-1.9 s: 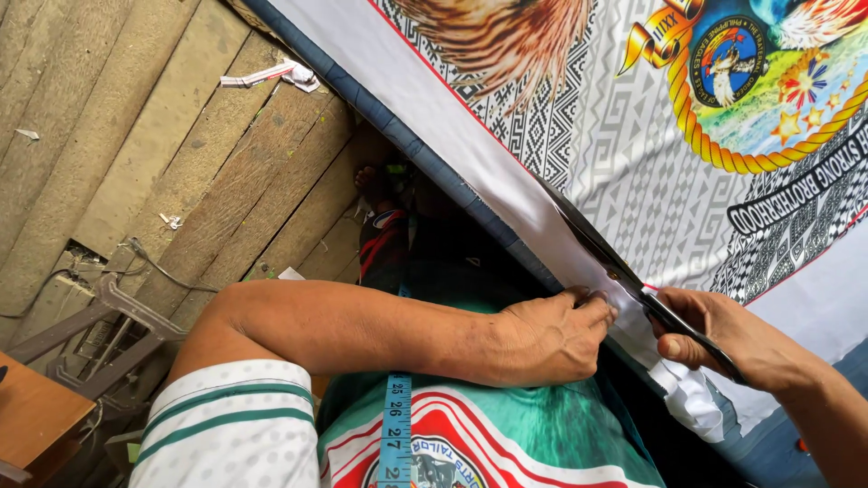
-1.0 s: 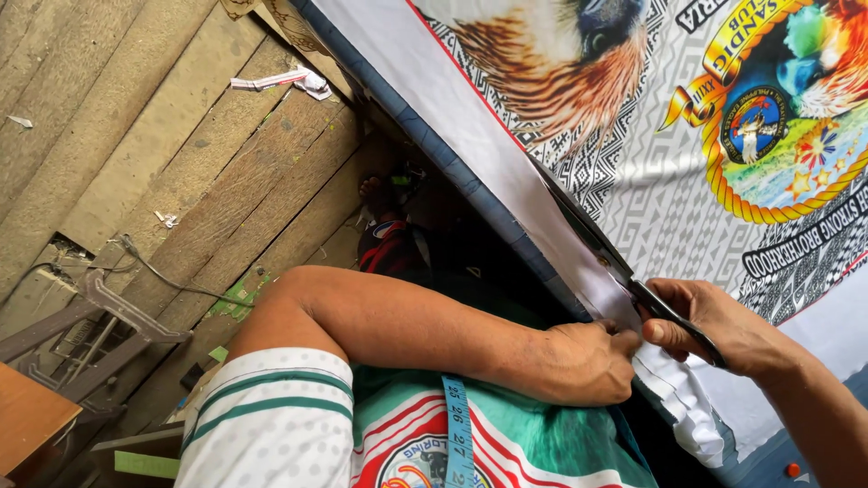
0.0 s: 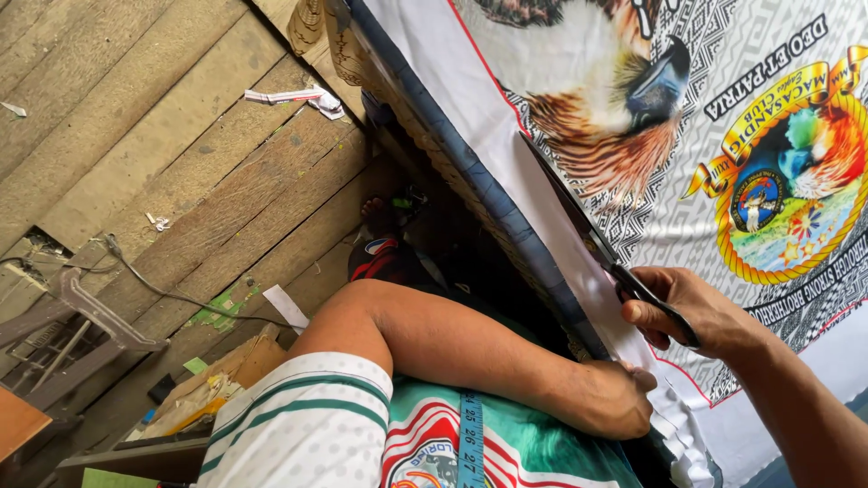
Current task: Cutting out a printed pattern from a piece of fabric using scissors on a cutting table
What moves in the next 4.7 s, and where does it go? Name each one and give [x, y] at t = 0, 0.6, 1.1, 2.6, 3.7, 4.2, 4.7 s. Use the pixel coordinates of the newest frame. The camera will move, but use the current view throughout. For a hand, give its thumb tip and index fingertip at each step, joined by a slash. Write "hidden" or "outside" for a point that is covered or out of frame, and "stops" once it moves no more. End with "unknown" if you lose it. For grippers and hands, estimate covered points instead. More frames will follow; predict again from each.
black-handled scissors: [608, 258] [597, 230] [572, 197] [506, 89] outside outside hidden
long white fabric strip: [597, 301] [600, 290] [597, 275] [604, 254] [607, 295] [595, 305] [664, 356]
left hand: [623, 415]/[616, 416] [631, 407]/[632, 406] [639, 401]/[640, 410] [647, 378]/[651, 398] [531, 203]/[559, 183] [494, 128]/[504, 114] [609, 316]/[637, 325]
right hand: [624, 313]/[637, 320] [616, 282]/[632, 296] [589, 248]/[613, 268] [532, 136]/[567, 176] [867, 424]/[862, 423] [840, 412]/[824, 445] [715, 400]/[730, 392]

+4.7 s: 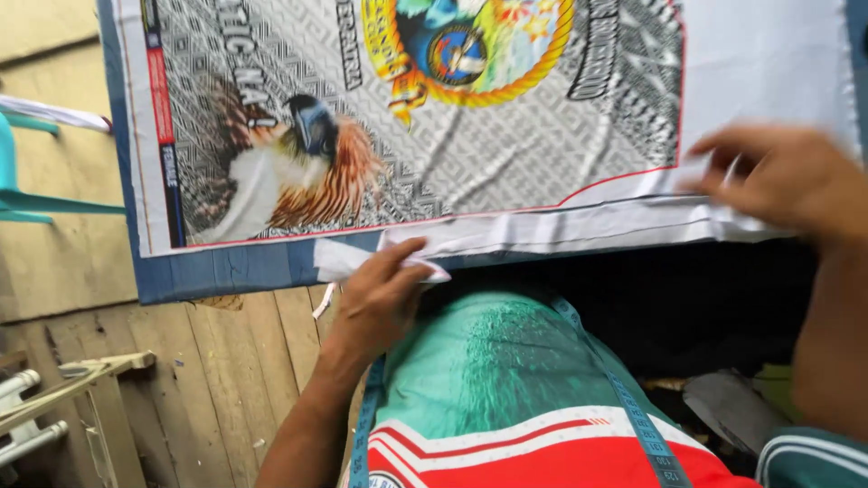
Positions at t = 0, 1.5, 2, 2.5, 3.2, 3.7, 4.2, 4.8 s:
white fabric with printed eagle design: [454, 61] [454, 61] [471, 87] [476, 99] [478, 89] [472, 101] [481, 22] [483, 32]
left hand: [420, 281]/[431, 270] [612, 285]/[632, 285] [201, 256]/[196, 245] [200, 244]/[195, 232] [191, 236]/[192, 241] [110, 241]/[121, 245] outside outside
right hand: [697, 165]/[710, 139] [660, 248]/[663, 250] unknown

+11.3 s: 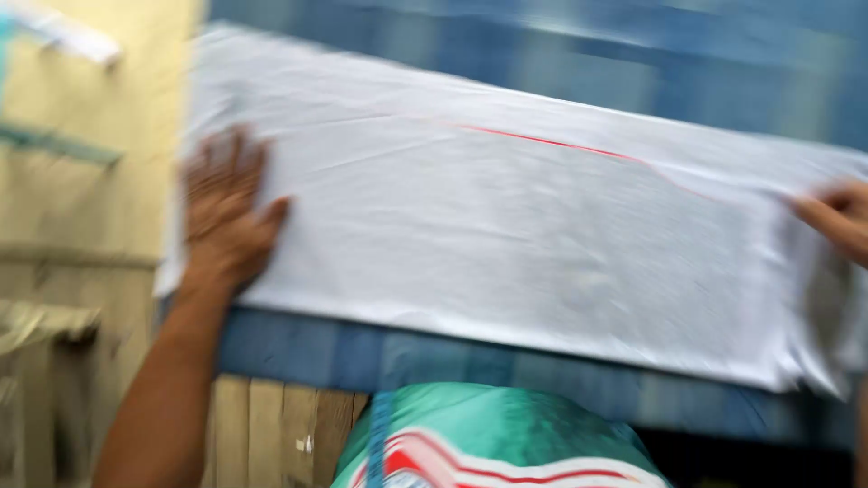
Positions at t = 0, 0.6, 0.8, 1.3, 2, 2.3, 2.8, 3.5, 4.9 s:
white fabric with printed eagle design: [502, 224] [488, 239] [482, 245] [477, 247] [501, 225] [502, 223] [501, 220] [521, 220] [503, 211]
left hand: [287, 200]/[262, 142] [291, 209]/[264, 151] [292, 210]/[266, 150] [297, 210]/[266, 149] [301, 219]/[267, 152] [335, 247]/[307, 184] [788, 289]/[827, 290] outside [865, 280]/outside
right hand: [786, 199]/[830, 234] [793, 277]/[789, 259] [799, 273]/[789, 253] [813, 233]/[818, 202] outside [865, 396]/outside [832, 401]/[829, 388] [848, 418]/outside outside

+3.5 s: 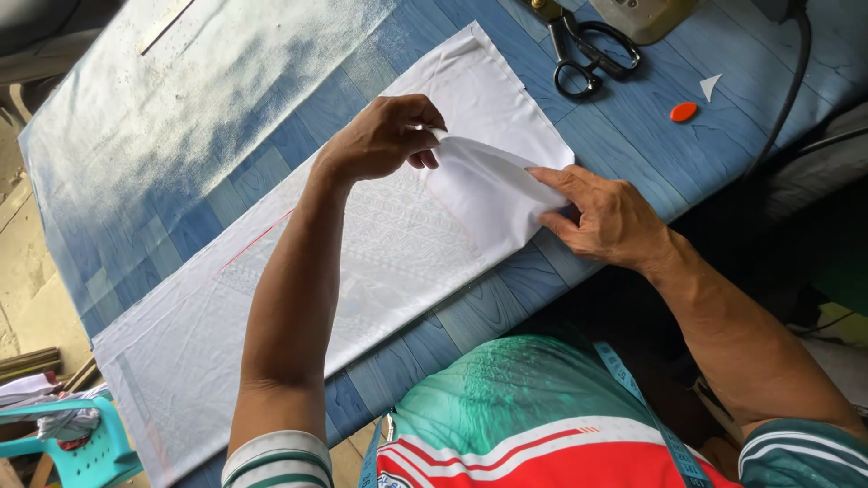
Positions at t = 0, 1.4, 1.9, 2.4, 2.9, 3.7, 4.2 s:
white fabric with printed eagle design: [353, 258] [343, 262] [352, 238] stops
left hand: [435, 137]/[440, 142] [482, 116]/[490, 107] [490, 133]/[496, 99] [365, 320]/[349, 284] [251, 405]/[221, 382] [213, 434]/[195, 411] [335, 366]/[333, 348]
right hand: [542, 219]/[533, 169] [570, 184]/[569, 150] [598, 174]/[599, 148] [496, 308]/[480, 263] [448, 324]/[448, 270] [490, 361]/[496, 329] outside

